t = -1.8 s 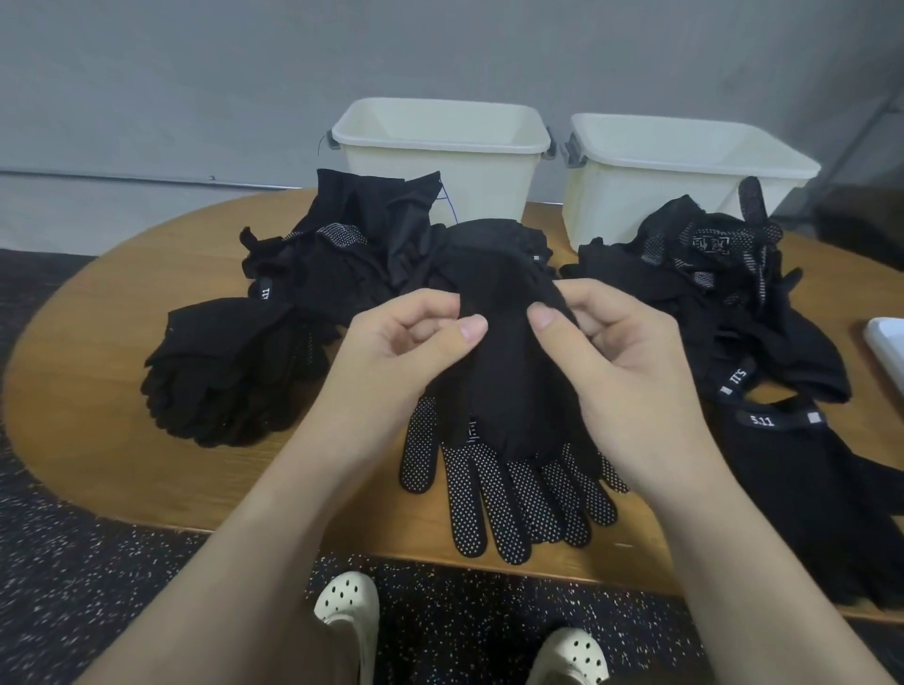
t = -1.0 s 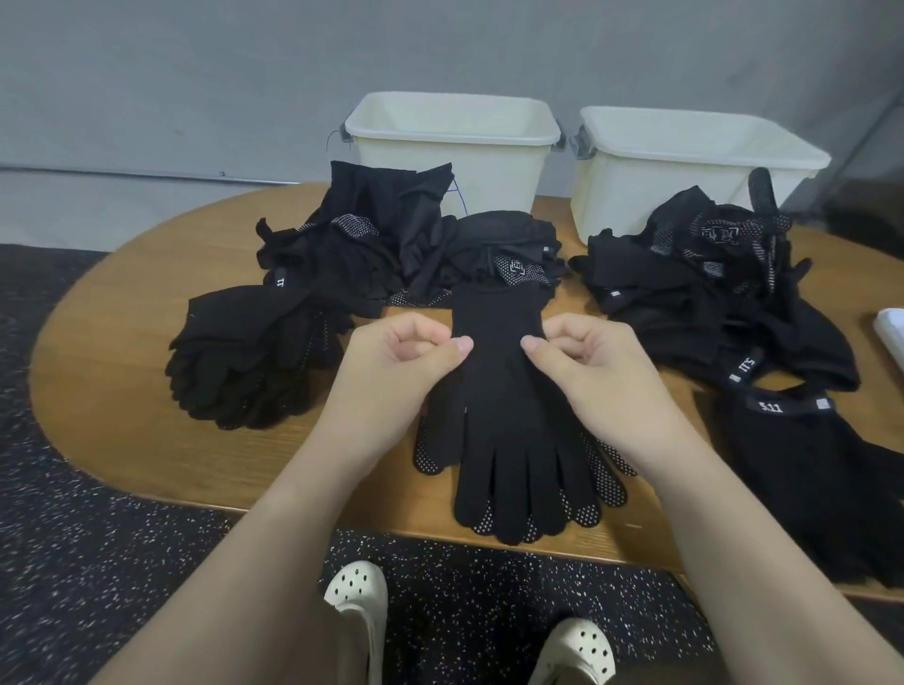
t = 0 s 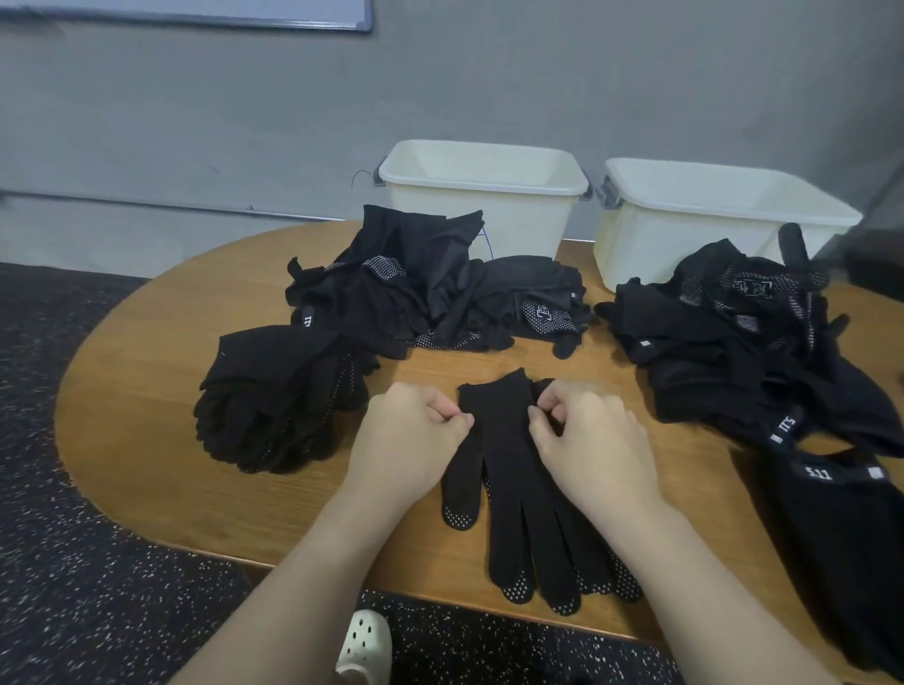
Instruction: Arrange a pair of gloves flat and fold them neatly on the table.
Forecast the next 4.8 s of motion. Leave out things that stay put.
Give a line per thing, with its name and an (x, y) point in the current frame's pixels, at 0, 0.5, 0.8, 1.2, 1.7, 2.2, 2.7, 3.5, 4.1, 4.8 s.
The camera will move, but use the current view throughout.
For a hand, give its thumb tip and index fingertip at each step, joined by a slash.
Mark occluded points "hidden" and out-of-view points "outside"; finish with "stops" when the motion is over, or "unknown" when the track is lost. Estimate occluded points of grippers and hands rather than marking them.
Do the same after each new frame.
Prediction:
left hand: (468, 408)/(460, 421) (482, 391)/(479, 385) (479, 389)/(479, 382) (475, 429)/(453, 466) (463, 449)/(438, 489) (497, 499)/(459, 533) (517, 559)/(487, 572) (475, 403)/(504, 386) (479, 407)/(492, 388) (484, 417)/(471, 411)
right hand: (535, 400)/(540, 403) (533, 410)/(536, 393) (495, 437)/(480, 398) (496, 445)/(481, 395) (491, 450)/(480, 397) (486, 455)/(484, 394) (486, 459)/(484, 399) (496, 540)/(468, 465) (498, 667)/(457, 565) (514, 404)/(528, 381)

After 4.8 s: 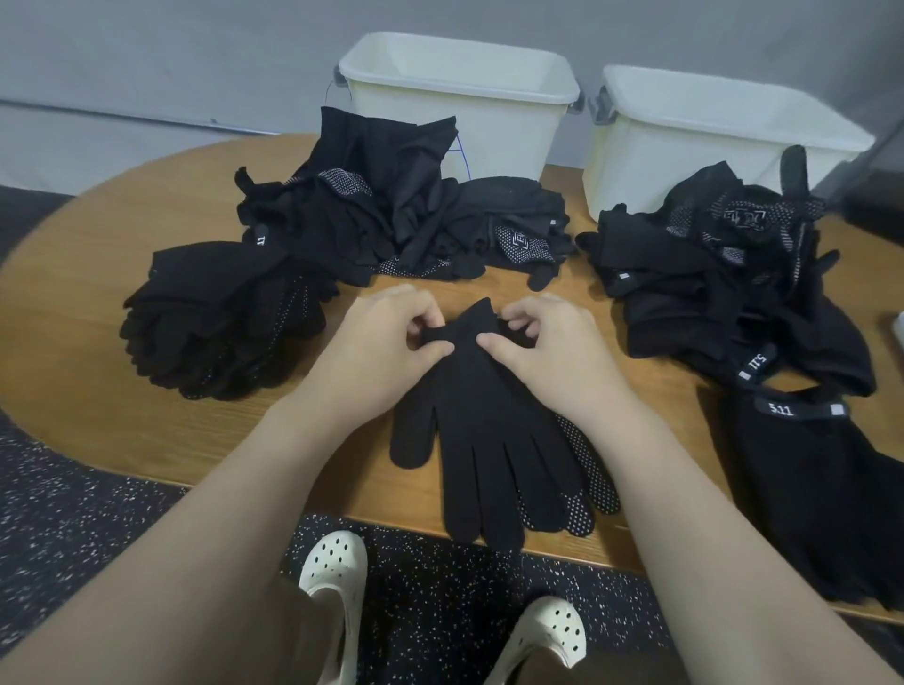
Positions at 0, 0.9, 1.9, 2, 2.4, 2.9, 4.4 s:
black glove with dotted palm: (483, 417) (483, 420) (503, 431) (509, 435) (512, 451) (514, 450) (498, 460)
left hand: (447, 348)/(434, 341) (450, 342)/(449, 318) (474, 376)/(481, 363) (463, 407)/(485, 385) (464, 455)/(480, 432) (499, 494)/(475, 465) (480, 433)/(457, 399)
right hand: (480, 335)/(497, 313) (472, 343)/(474, 336) (507, 400)/(510, 372) (513, 403)/(513, 377) (531, 411)/(523, 399) (564, 386)/(533, 376) (484, 407)/(498, 378)

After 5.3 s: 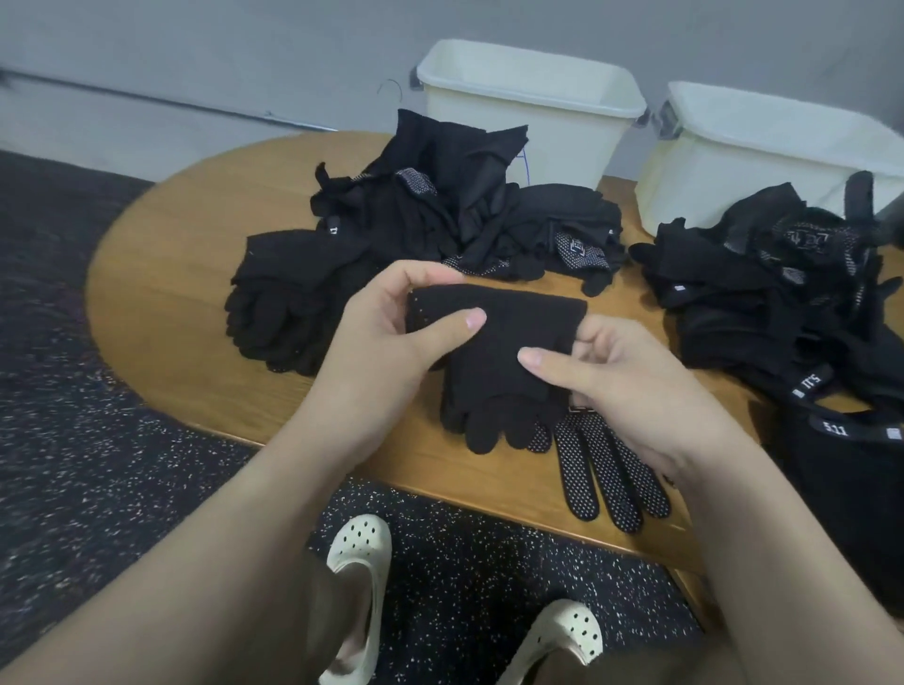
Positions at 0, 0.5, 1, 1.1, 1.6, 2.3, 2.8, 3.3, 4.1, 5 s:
black glove with dotted palm: (497, 353) (359, 240) (288, 217) (289, 222) (286, 248) (291, 279) (298, 289) (297, 274) stops
black glove with dotted palm: (414, 189) (414, 189) (414, 189) (414, 189) (414, 189) (414, 189) (414, 189) (414, 189) (428, 150) (584, 339)
left hand: (479, 319)/(465, 290) (347, 243)/(317, 198) (253, 200)/(254, 190) (254, 209)/(256, 198) (241, 223)/(220, 208) (265, 252)/(281, 219) (268, 264)/(284, 233) (292, 252)/(304, 238) (297, 265)/(304, 238) (584, 315)/(568, 268)
right hand: (526, 358)/(509, 331) (403, 255)/(390, 224) (301, 226)/(342, 254) (296, 228)/(345, 260) (316, 235)/(336, 253) (306, 258)/(305, 222) (316, 277)/(310, 243) (408, 203)/(416, 148) (427, 98)/(416, 90) (607, 317)/(599, 297)

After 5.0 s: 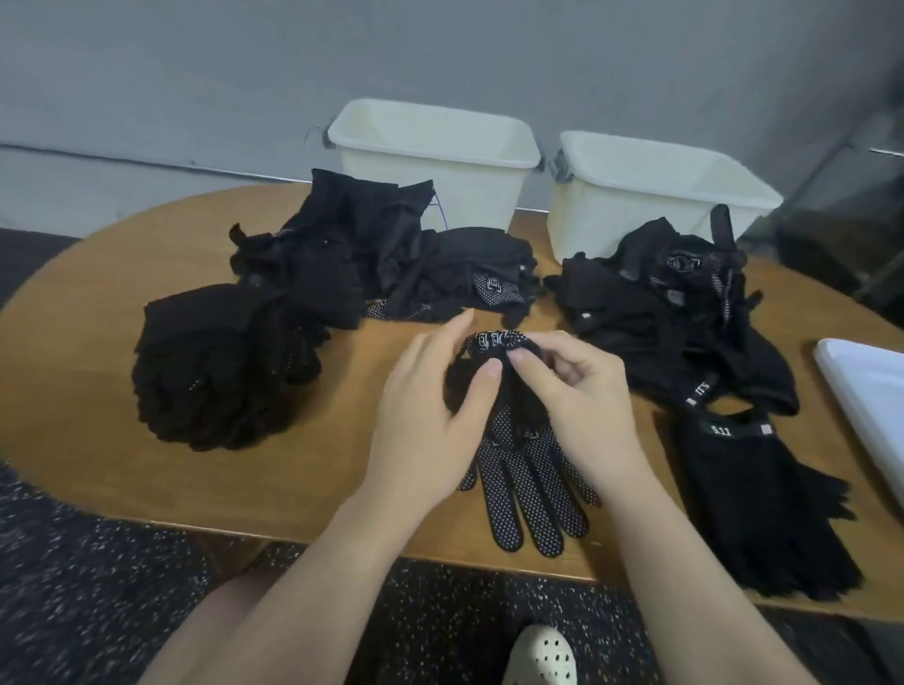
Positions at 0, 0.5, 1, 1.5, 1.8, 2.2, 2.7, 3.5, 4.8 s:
black glove with dotted palm: (500, 379) (509, 387) (506, 397) (475, 373) (501, 359) (519, 357) (497, 340) (497, 448) (483, 425)
left hand: (493, 360)/(478, 315) (462, 341)/(482, 350) (518, 389)/(503, 379) (442, 341)/(438, 362) (454, 337)/(452, 314) (459, 345)/(457, 310) (491, 368)/(483, 303) (452, 376)/(392, 448) (489, 430)/(481, 363)
right hand: (518, 356)/(509, 338) (513, 381)/(511, 368) (509, 388)/(500, 381) (546, 341)/(555, 365) (556, 312)/(552, 330) (557, 298)/(539, 304) (519, 305)/(502, 311) (511, 377)/(546, 423) (499, 381)/(502, 357)

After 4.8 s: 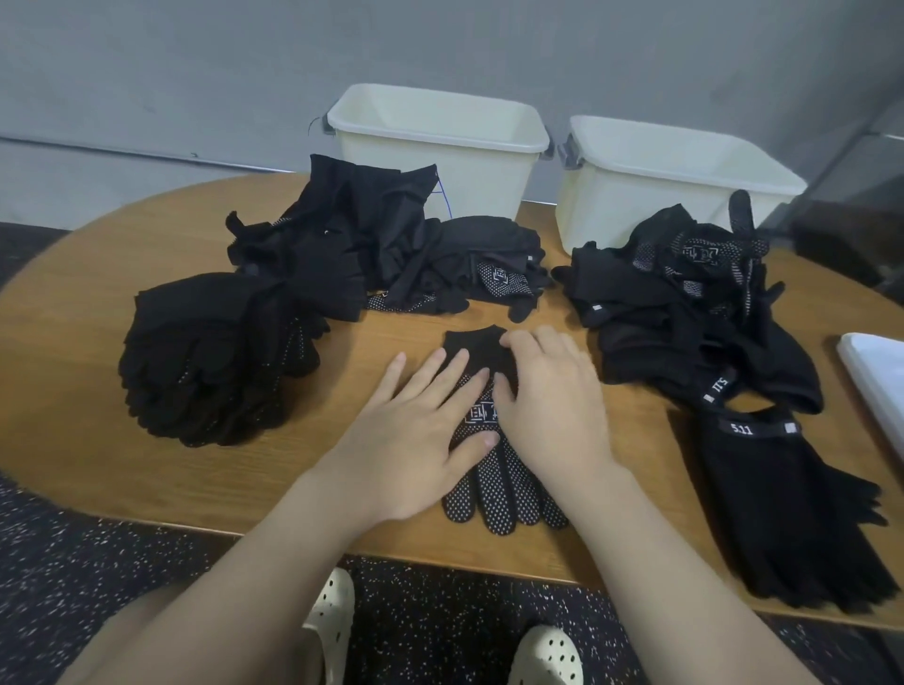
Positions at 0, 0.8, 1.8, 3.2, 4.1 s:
black glove with dotted palm: (487, 421) (469, 409) (461, 404) stops
black fingerless glove: (400, 210) (400, 210) (399, 205) (568, 353) (597, 405)
black fingerless glove with 5.11 strap: hidden hidden hidden (453, 316) (451, 351)
left hand: (493, 426)/(486, 356) (477, 456)/(439, 355) (447, 368)/(435, 315) (470, 351)/(471, 316) (552, 370)/(540, 342)
right hand: (504, 375)/(508, 350) (471, 378)/(480, 332) (429, 164)/(424, 167) (613, 308)/(607, 306) (652, 346)/(639, 342)

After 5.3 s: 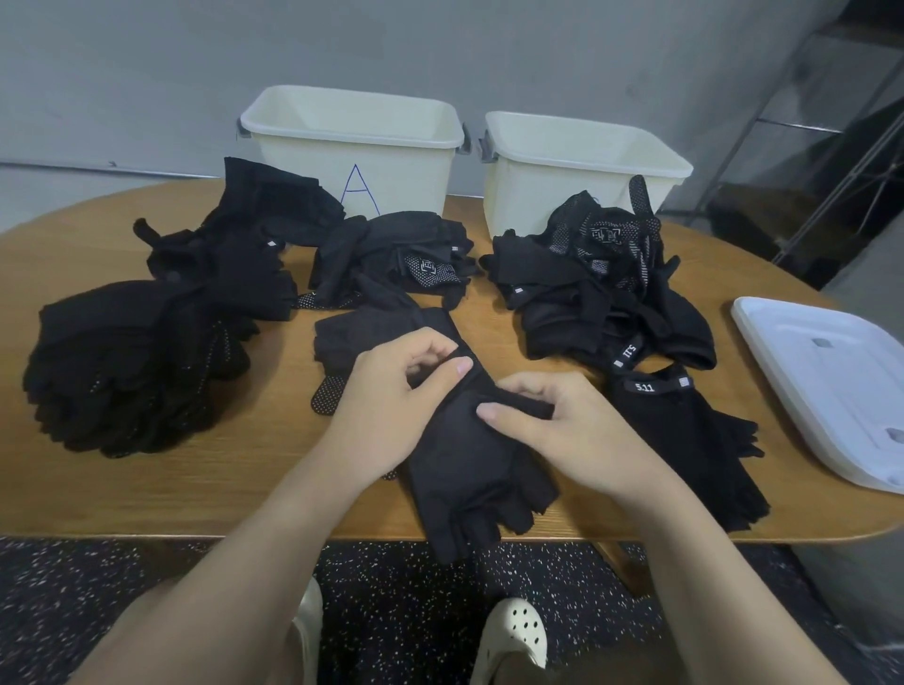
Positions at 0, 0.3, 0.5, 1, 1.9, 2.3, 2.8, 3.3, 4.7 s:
black glove with dotted palm: (433, 397) (429, 399) (423, 395) (405, 400) (408, 386) stops
black glove with dotted palm: (374, 403) (378, 399) (367, 400) (342, 405) (350, 393) stops
black fingerless glove: (473, 452) (509, 427) (514, 430) (527, 424) (519, 428) (522, 438) stops
black fingerless glove with 5.11 strap: (370, 339) (369, 338) (361, 339) (329, 352) (325, 343) (339, 341) (329, 301) (368, 356) (531, 414)
left hand: (461, 362)/(465, 366) (462, 383)/(469, 334) (447, 401)/(452, 349) (462, 401)/(468, 359) (374, 375)/(375, 329) (366, 381)/(362, 360) (333, 333)/(339, 322) (307, 296)/(335, 299) (487, 384)/(479, 401)
right hand: (486, 409)/(477, 407) (531, 387)/(534, 404) (535, 391)/(540, 397) (544, 394)/(561, 364) (494, 392)/(491, 351) (414, 338)/(422, 328) (360, 281)/(375, 297) (413, 299)/(406, 264) (532, 349)/(547, 371)

